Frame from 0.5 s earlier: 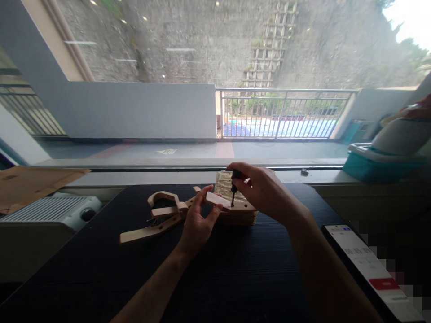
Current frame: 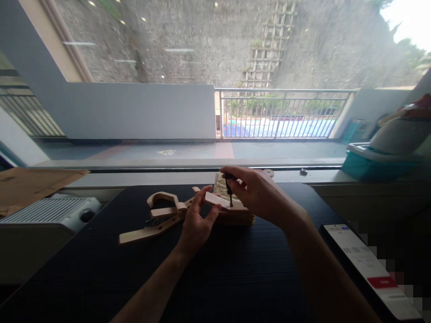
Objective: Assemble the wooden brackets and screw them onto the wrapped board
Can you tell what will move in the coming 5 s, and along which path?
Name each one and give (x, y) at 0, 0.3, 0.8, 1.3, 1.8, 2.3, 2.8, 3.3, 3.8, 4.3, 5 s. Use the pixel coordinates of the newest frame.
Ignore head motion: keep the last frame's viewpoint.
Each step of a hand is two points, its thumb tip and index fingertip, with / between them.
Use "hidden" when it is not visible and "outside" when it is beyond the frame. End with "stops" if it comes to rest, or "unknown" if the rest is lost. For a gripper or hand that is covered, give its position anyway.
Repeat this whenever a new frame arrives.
black-handled screwdriver: (229, 188) (234, 186) (230, 188) (234, 186) (235, 186) (231, 188) (234, 185) (243, 193) (236, 194) (233, 195) (262, 197)
wooden hook bracket: (229, 204) (229, 205) (229, 204) (229, 204) (229, 204) (229, 205) (229, 205) (237, 209) stops
plastic-wrapped wooden board: (233, 195) (233, 195) (233, 195) (233, 195) (233, 195) (233, 195) (233, 195) (227, 188) (218, 188) (218, 190) (221, 193)
left hand: (219, 205)/(212, 187) (219, 206)/(212, 187) (220, 205)/(212, 187) (220, 206)/(212, 187) (219, 206)/(212, 187) (220, 205)/(212, 187) (222, 208)/(213, 190) (228, 216)/(226, 204) stops
right hand: (232, 180)/(220, 172) (236, 175)/(229, 167) (233, 180)/(220, 170) (236, 179)/(227, 167) (237, 177)/(230, 165) (232, 180)/(223, 169) (233, 180)/(230, 168) (246, 192)/(247, 193) (239, 190)/(244, 192) (241, 188)/(241, 194) (252, 204)/(252, 198)

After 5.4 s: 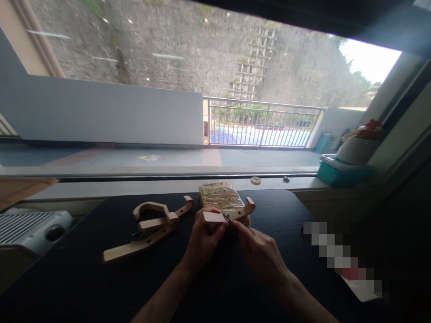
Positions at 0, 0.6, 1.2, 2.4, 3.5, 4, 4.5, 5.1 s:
black-handled screwdriver: (233, 224) (234, 221) (236, 218) (262, 219) (231, 211) (232, 210) (230, 211) (232, 208)
wooden hook bracket: (230, 216) (230, 215) (231, 215) (229, 224) stops
plastic-wrapped wooden board: (224, 202) (224, 199) (226, 200) (226, 209) stops
left hand: (224, 224)/(220, 213) (228, 231)/(223, 208) (227, 229)/(223, 208) (223, 232)/(221, 213) (225, 233)/(225, 222) stops
right hand: (244, 238)/(233, 223) (245, 234)/(234, 220) (248, 227)/(236, 216) (263, 226)/(251, 216) (242, 211)/(231, 220) (239, 213)/(228, 212) (233, 207)/(231, 213) (234, 202)/(233, 208)

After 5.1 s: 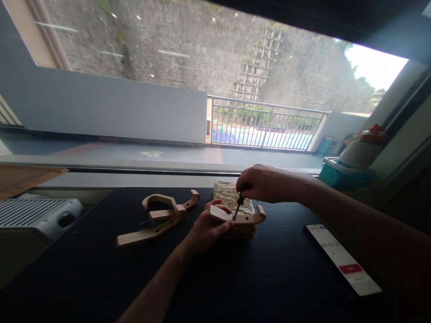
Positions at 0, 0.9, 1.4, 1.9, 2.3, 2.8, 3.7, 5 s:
left hand: (231, 224)/(231, 215) (231, 222)/(229, 207) (227, 218)/(224, 204) (224, 219)/(222, 208) stops
right hand: (243, 195)/(241, 200) (246, 192)/(237, 194) (247, 194)/(239, 196) (245, 197)/(243, 201) (245, 196)/(244, 204) (247, 198)/(240, 202) (236, 189)/(239, 196) (238, 191)/(240, 196)

